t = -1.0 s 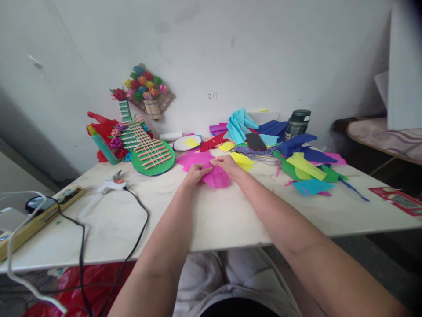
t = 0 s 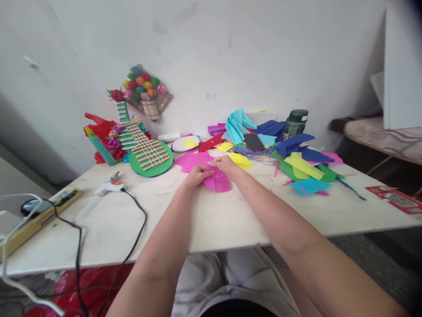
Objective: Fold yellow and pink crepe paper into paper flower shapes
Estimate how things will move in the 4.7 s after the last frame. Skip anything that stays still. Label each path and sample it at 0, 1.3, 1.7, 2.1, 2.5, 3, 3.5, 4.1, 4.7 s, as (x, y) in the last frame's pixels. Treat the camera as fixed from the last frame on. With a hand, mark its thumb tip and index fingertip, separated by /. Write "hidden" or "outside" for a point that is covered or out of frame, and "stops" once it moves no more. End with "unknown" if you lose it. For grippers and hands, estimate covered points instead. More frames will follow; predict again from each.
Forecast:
folded pink crepe paper: (216, 180) (211, 172) (210, 174) (202, 163) (204, 163) (206, 164) (205, 162) (208, 167) (210, 172)
left hand: (216, 173)/(211, 177) (207, 165)/(204, 167) (205, 163)/(201, 169) (192, 155)/(189, 164) (194, 157)/(192, 160) (200, 160)/(199, 160) (200, 159)/(196, 163) (202, 161)/(198, 169) (204, 165)/(197, 169)
right hand: (208, 164)/(213, 166) (210, 161)/(218, 166) (208, 164)/(215, 168) (209, 159)/(209, 164) (209, 162)/(213, 163) (215, 154)/(211, 163) (212, 163)/(215, 164) stops

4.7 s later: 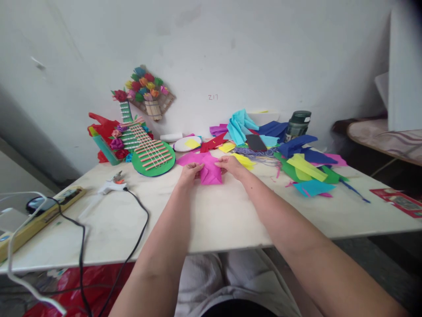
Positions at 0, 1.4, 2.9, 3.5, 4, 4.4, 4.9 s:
left hand: (206, 165)/(200, 169) (200, 164)/(203, 167) (202, 167)/(202, 163) (201, 166)/(203, 163) (205, 166)/(204, 164) (205, 166)/(202, 157) (206, 166)/(199, 168)
right hand: (214, 165)/(216, 165) (216, 165)/(213, 163) (216, 166)/(212, 162) (216, 165)/(212, 162) (213, 165)/(212, 164) (212, 167)/(210, 159) (211, 167)/(210, 161)

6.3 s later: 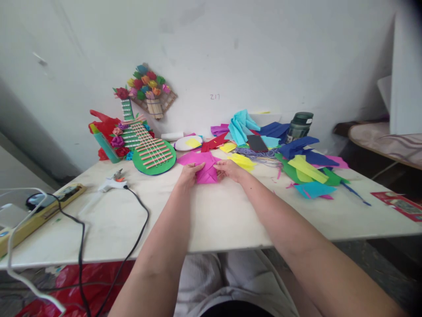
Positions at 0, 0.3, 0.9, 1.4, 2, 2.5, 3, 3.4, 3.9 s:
left hand: (206, 165)/(203, 165) (207, 166)/(203, 166) (208, 167)/(205, 166) (208, 167)/(205, 164) (208, 166)/(205, 166) (204, 163)/(200, 166) (198, 157)/(200, 161) (206, 164)/(201, 168) (210, 166)/(204, 168)

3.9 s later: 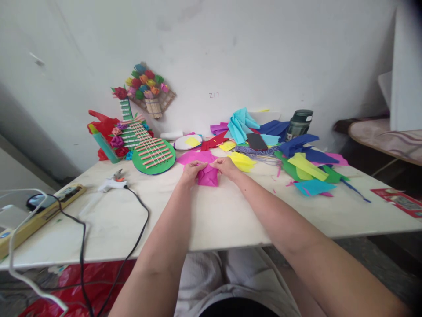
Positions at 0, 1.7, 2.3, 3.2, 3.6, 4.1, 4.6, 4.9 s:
left hand: (209, 164)/(204, 167) (203, 156)/(199, 167) (207, 160)/(203, 169) stops

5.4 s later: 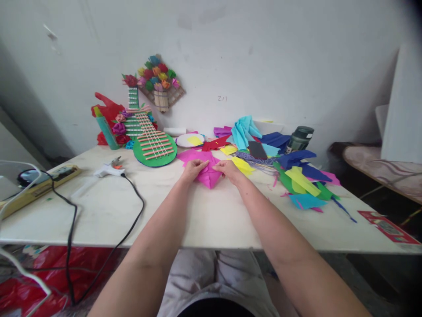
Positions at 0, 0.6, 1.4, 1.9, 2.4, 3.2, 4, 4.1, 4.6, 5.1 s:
folded pink crepe paper: (209, 174) (208, 175) (206, 172) (207, 172) (206, 172) (206, 172) (201, 168) stops
right hand: (212, 168)/(215, 170) (212, 166)/(213, 168) (211, 171)/(211, 163) (210, 171)/(210, 162) (211, 170)/(210, 161) (209, 169)/(209, 161) (206, 174)/(199, 174) (205, 174)/(199, 174) (203, 171)/(203, 172) (203, 169)/(205, 170)

